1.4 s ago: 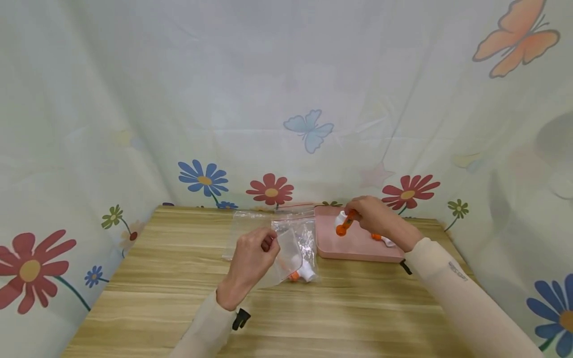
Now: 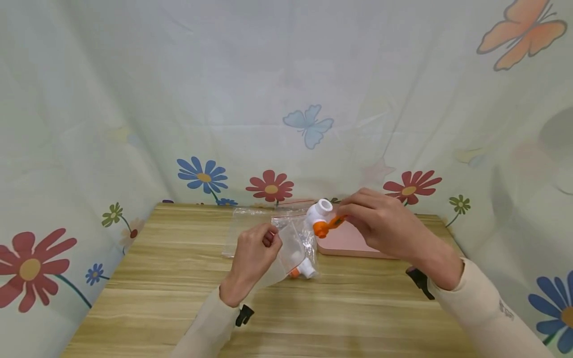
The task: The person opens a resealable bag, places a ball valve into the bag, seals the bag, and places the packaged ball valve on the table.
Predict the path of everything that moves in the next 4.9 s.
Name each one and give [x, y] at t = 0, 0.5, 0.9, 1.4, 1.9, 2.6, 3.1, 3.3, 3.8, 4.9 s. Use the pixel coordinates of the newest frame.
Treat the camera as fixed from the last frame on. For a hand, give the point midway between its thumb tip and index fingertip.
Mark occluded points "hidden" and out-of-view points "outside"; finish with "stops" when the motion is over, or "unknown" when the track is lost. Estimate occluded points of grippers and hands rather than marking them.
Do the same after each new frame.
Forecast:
white ball valve with orange handle: [321, 220] [310, 230] [303, 240] [297, 245] [292, 253] [292, 267] [295, 276] [291, 279] [289, 272] [296, 272]
clear resealable bag with red zip line: [284, 258] [284, 259] [286, 263] [287, 266] [288, 268] [291, 269] [293, 269] [291, 270] [291, 265] [296, 263]
right hand: [341, 216] [333, 228] [325, 238] [314, 240] [304, 245] [302, 251] [304, 251] [299, 247] [317, 242] [313, 240]

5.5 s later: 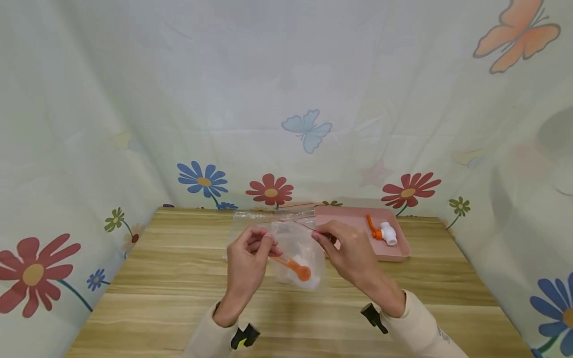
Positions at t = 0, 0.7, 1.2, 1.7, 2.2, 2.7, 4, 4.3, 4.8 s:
white ball valve with orange handle: [303, 274] [307, 278] [309, 283] [311, 284] [309, 287] [310, 285] [316, 280] [315, 287] [319, 278]
clear resealable bag with red zip line: [298, 260] [304, 261] [308, 265] [308, 269] [307, 271] [307, 271] [308, 268] [307, 271] [307, 266]
left hand: [278, 234] [295, 232] [313, 235] [313, 243] [312, 245] [309, 247] [299, 249] [300, 250] [292, 251]
right hand: [317, 236] [319, 234] [318, 240] [317, 243] [317, 245] [320, 244] [326, 243] [325, 243] [330, 241]

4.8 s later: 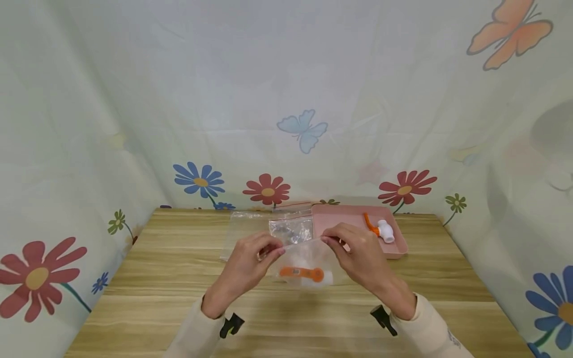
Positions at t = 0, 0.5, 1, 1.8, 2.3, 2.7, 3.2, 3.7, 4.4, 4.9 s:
white ball valve with orange handle: [315, 276] [319, 280] [317, 283] [314, 285] [312, 281] [314, 288] [308, 287] [308, 285] [319, 280] [303, 290]
left hand: [289, 250] [285, 253] [277, 252] [283, 250] [291, 249] [292, 249] [296, 249] [300, 250] [280, 254] [272, 254]

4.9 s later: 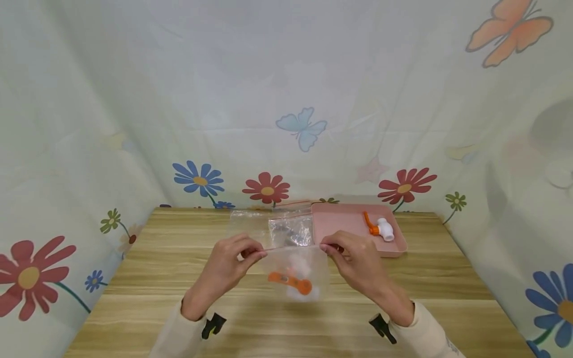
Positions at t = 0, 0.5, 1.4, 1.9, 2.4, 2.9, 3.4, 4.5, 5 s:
white ball valve with orange handle: [302, 288] [305, 286] [333, 292] [338, 289] [338, 285] [336, 283] [337, 278] [338, 273] [330, 275]
clear resealable bag with red zip line: [296, 272] [296, 271] [331, 279] [334, 273] [333, 265] [329, 264] [330, 259] [329, 258] [320, 259]
left hand: [271, 253] [282, 253] [314, 256] [317, 248] [316, 237] [314, 229] [313, 226] [310, 224] [300, 223]
right hand: [325, 246] [339, 249] [374, 255] [372, 247] [367, 232] [360, 225] [357, 223] [354, 222] [347, 220]

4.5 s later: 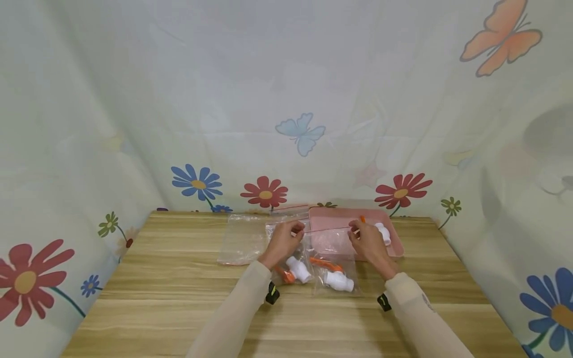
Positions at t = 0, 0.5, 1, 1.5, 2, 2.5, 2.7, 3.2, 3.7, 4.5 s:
white ball valve with orange handle: [338, 276] [326, 277] stops
left hand: [308, 228] [299, 227] [282, 229] [265, 232] [259, 238] [257, 251] [256, 253] [249, 253] [248, 251] [249, 239]
right hand: [352, 227] [346, 224] [334, 231] [324, 240] [319, 248] [312, 259] [307, 266] [303, 274] [305, 272] [304, 253]

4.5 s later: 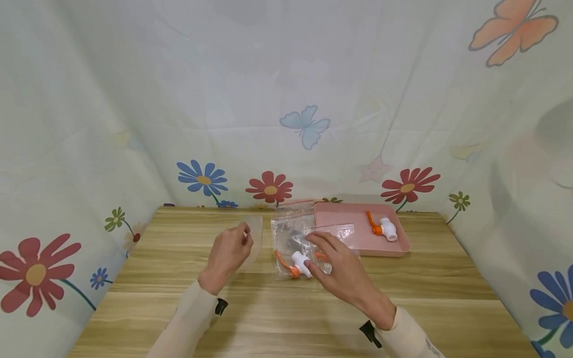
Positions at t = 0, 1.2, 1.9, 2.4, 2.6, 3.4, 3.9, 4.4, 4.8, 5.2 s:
empty clear resealable bag: [251, 237] [287, 226] [290, 215] [296, 218] [299, 217] [307, 220] [308, 222] [301, 234] [298, 250] [291, 261]
left hand: [255, 234] [286, 230] [299, 235] [297, 237] [296, 238] [285, 240] [285, 236] stops
right hand: [309, 248] [300, 230] [309, 230] [318, 233] [322, 234] [338, 233] [337, 233] [326, 235] [321, 237] [316, 240]

